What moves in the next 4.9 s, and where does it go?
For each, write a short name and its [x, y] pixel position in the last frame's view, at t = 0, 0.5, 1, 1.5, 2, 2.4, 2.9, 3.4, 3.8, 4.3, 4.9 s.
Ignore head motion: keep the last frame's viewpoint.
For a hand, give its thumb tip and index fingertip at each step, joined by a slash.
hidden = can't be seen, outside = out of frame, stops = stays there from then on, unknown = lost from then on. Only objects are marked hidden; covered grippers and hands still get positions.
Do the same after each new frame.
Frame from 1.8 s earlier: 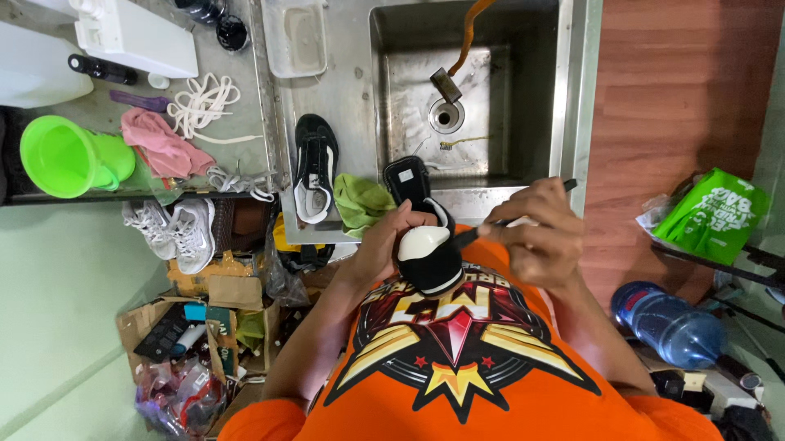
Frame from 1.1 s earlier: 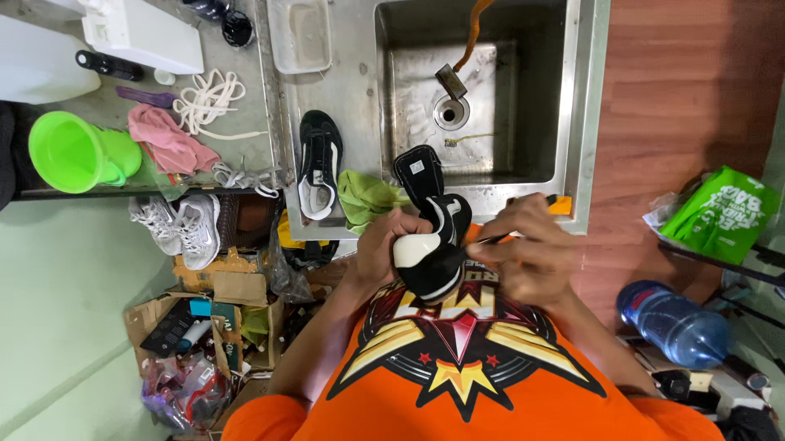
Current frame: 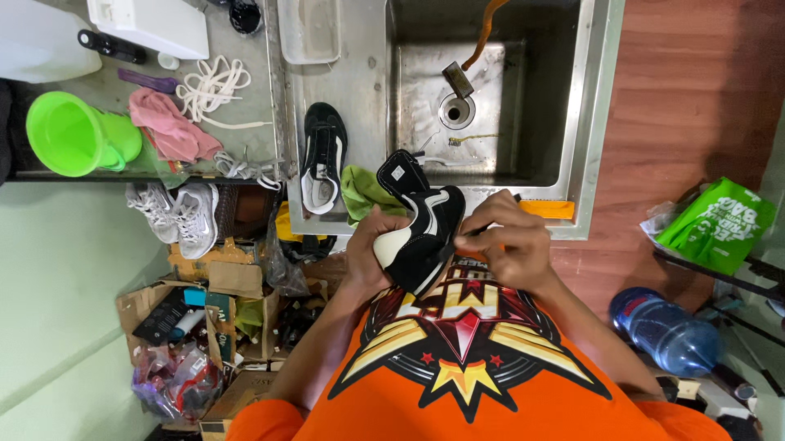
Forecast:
black sneaker with white stripe: [420, 236] [419, 232] [422, 224] [429, 218] [428, 221] [431, 221] [441, 215] [456, 210] [457, 209] [462, 202] [469, 206]
thin black brush: [485, 230] [490, 222] [500, 220] [545, 172] [521, 200] [540, 179] [537, 203] [565, 139] [564, 165] [526, 165] [513, 185]
left hand: [374, 207]/[411, 233] [370, 207]/[416, 216] [383, 182]/[435, 193] [399, 160]/[441, 190] [400, 160]/[433, 192] [405, 163]/[438, 193] [416, 160]/[454, 190] [430, 155]/[465, 183] [443, 146]/[476, 180] [450, 141]/[483, 177] [463, 148]/[500, 181]
right hand: [465, 233]/[464, 245] [478, 226]/[471, 239] [497, 212]/[488, 235] [524, 194]/[503, 212] [501, 209]/[494, 233] [524, 185]/[503, 212] [506, 216]/[496, 242] [521, 171]/[518, 197] [506, 205]/[515, 220] [487, 207]/[504, 219] [475, 221]/[495, 233]

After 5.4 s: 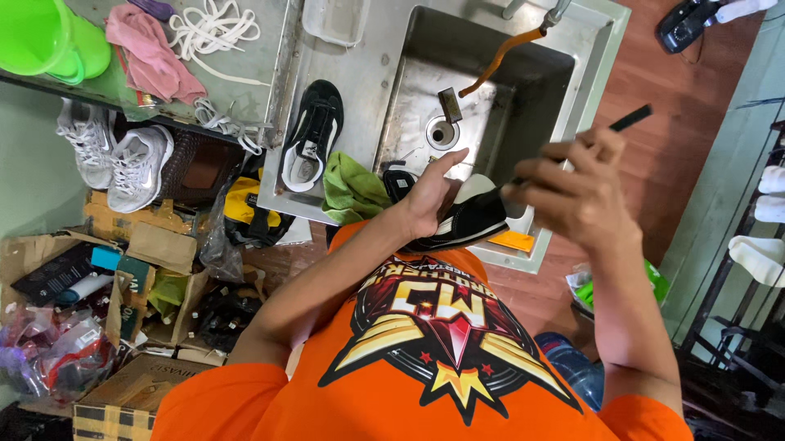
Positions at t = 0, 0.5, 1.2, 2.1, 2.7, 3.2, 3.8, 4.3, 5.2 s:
black sneaker with white stripe: [467, 213] [464, 211] [460, 211] [453, 201] [452, 208] [420, 180] [330, 106] [312, 93] [335, 70]
thin black brush: [570, 154] [554, 164] [574, 175] [590, 184] [606, 166] [466, 203] [436, 223] stops
green cloth: [353, 190] [353, 190] [353, 190] [353, 190] [353, 190] [353, 190] [332, 190] [378, 178] [335, 93]
left hand: [467, 154]/[491, 196] [463, 155]/[485, 194] [460, 152]/[480, 192] [449, 149]/[473, 181] [447, 150]/[471, 185] [408, 120]/[437, 135] [285, 97]/[316, 78] [286, 99]/[309, 59] [326, 121]/[382, 86]
right hand: [515, 185]/[511, 205] [529, 177]/[509, 200] [554, 190]/[518, 204] [527, 194]/[507, 223] [554, 176]/[537, 192] [472, 214]/[458, 200] [356, 202]/[350, 176] [445, 222]/[456, 177] [422, 176]/[440, 159]

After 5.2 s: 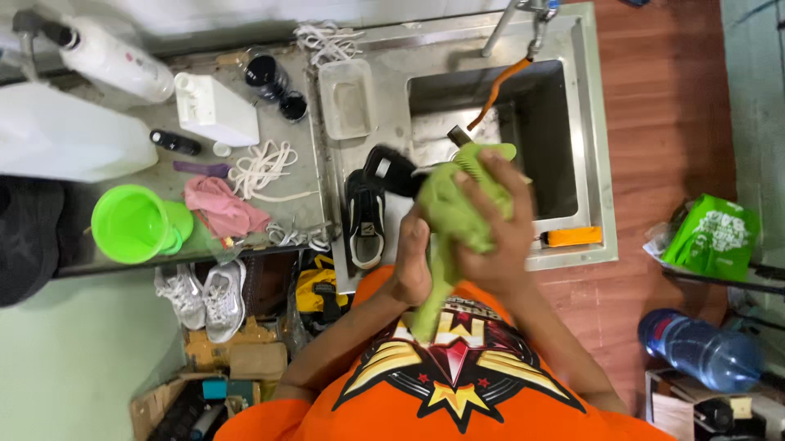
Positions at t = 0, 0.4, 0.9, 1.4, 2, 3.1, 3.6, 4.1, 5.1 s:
black sneaker with white stripe: [402, 174] [464, 195] [506, 208] [510, 201] [572, 187] [516, 146] [563, 219] [573, 233] [595, 242]
green cloth: [464, 208] hidden [669, 203] outside outside [631, 217] outside outside outside
left hand: [414, 215]/[437, 169] [430, 200]/[459, 166] [527, 253]/[536, 247] [526, 170]/[608, 197] [566, 152]/[550, 154] [458, 121]/[461, 131] [517, 146]/[563, 183] [531, 154]/[591, 183] [587, 258]/[589, 244]
right hand: [489, 220]/[499, 201] [501, 265]/[504, 240] [580, 158]/[578, 155] [679, 228]/[625, 228] [748, 183]/[720, 162] [593, 187]/[588, 183] [587, 175]/[579, 176] [595, 181]/[588, 175] [586, 184]/[605, 158]

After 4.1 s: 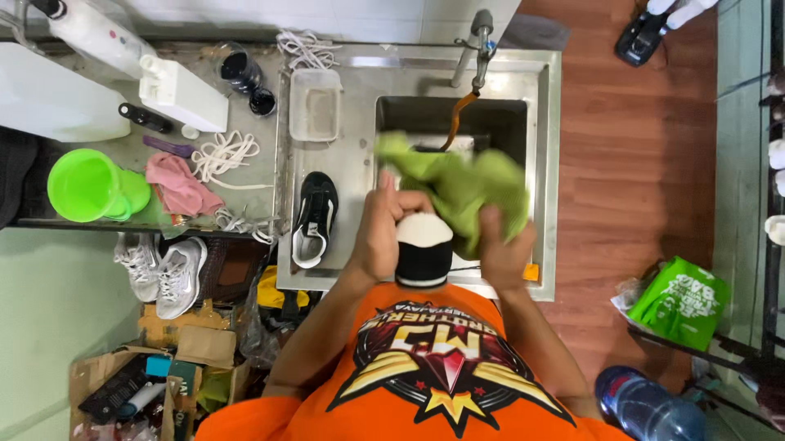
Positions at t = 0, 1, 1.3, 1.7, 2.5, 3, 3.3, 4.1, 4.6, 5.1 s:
black sneaker with white stripe: [423, 245] [445, 258] [484, 173] [364, 260] [468, 200] [426, 200] [419, 190] [334, 187] [286, 217] [354, 255]
green cloth: [466, 186] [470, 183] [437, 239] [440, 241] [533, 187] [486, 172] [453, 177] [419, 241] [331, 279] [373, 270]
left hand: [390, 164]/[452, 203] [419, 268]/[452, 262] [367, 210]/[406, 261] [304, 209]/[353, 260] [441, 257]/[438, 246] [381, 219]/[417, 196] [382, 201]/[423, 178] [284, 196]/[326, 172] [231, 215]/[272, 207] [294, 209]/[357, 225]
right hand: [483, 206]/[483, 201] [480, 209]/[503, 188] [437, 277]/[437, 237] [442, 292]/[459, 277] [514, 191]/[491, 174] [465, 212]/[467, 185] [442, 223]/[440, 215] [433, 218]/[425, 227] [339, 264]/[343, 236] [387, 239]/[387, 221]

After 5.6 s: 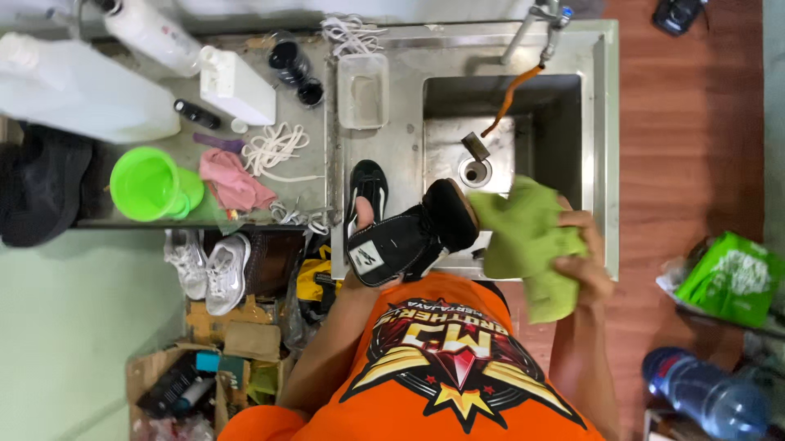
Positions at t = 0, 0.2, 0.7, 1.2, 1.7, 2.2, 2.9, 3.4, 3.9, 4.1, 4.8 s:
black sneaker with white stripe: [420, 235] [438, 232] [440, 214] [433, 225] [430, 228] [425, 243] [383, 228] [339, 247] [402, 228] [439, 225] [491, 254]
thin black brush: [481, 254] [481, 254] [481, 254] [481, 254] [481, 254] [481, 254] [481, 254] [481, 254] [496, 259] [506, 261] [508, 229]
green cloth: [531, 243] [503, 216] [536, 200] [546, 176] [604, 152] [591, 165] [430, 241] [403, 259] stops
left hand: [371, 205]/[397, 209] [395, 217]/[414, 223] [454, 258]/[480, 232] [413, 239]/[421, 223] [448, 270]/[448, 268] [455, 291]/[450, 257] [301, 251]/[368, 232] [285, 233]/[330, 216] [336, 208]/[385, 187] [372, 213]/[418, 190] [442, 252]/[471, 229]
right hand: [552, 261]/[547, 216] [502, 233]/[521, 194] [556, 203]/[560, 170] [570, 173]/[548, 166] [601, 152]/[608, 123] [589, 167]/[596, 138] [417, 228]/[426, 212] [408, 263]/[405, 237] [496, 261]/[494, 246] [511, 270]/[506, 259] [510, 226]/[507, 219]

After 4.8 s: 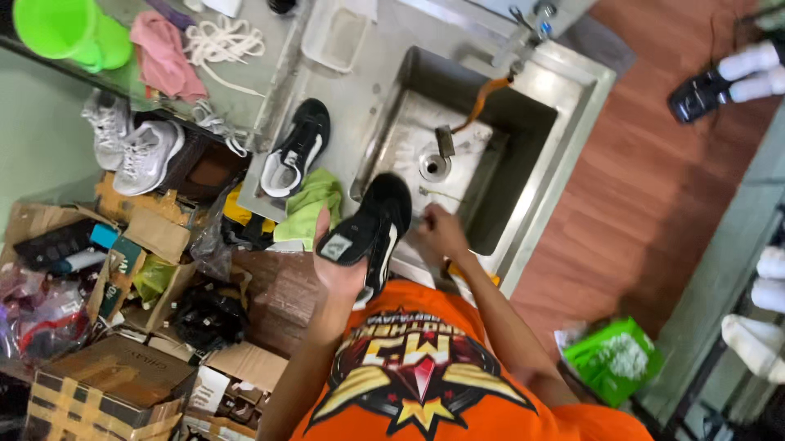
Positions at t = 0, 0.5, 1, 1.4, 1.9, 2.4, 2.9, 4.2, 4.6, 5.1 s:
black sneaker with white stripe: [374, 233] [384, 230] [376, 235] [376, 239] [377, 237] [374, 238] [378, 239] [381, 249] [377, 243] [376, 240]
thin black brush: [423, 220] [511, 57] [435, 170] [445, 142] [443, 139] [512, 36] [497, 29] [407, 107] [349, 12] [341, 14]
left hand: [330, 212]/[363, 200] [368, 196]/[391, 197] [382, 217]/[387, 216] [379, 229]/[386, 233] [366, 211]/[397, 217] [367, 202]/[394, 211] [369, 205]/[388, 208] [377, 210]/[406, 218] [383, 213]/[412, 223] [391, 218]/[396, 240]
right hand: [424, 219]/[425, 210] [517, 69]/[521, 34] [434, 177]/[436, 172] [444, 149]/[445, 147] [436, 145]/[442, 148] [501, 48]/[515, 39] [500, 32]/[507, 24] [400, 109]/[401, 101] [353, 11]/[343, 13] [344, 25]/[337, 21]

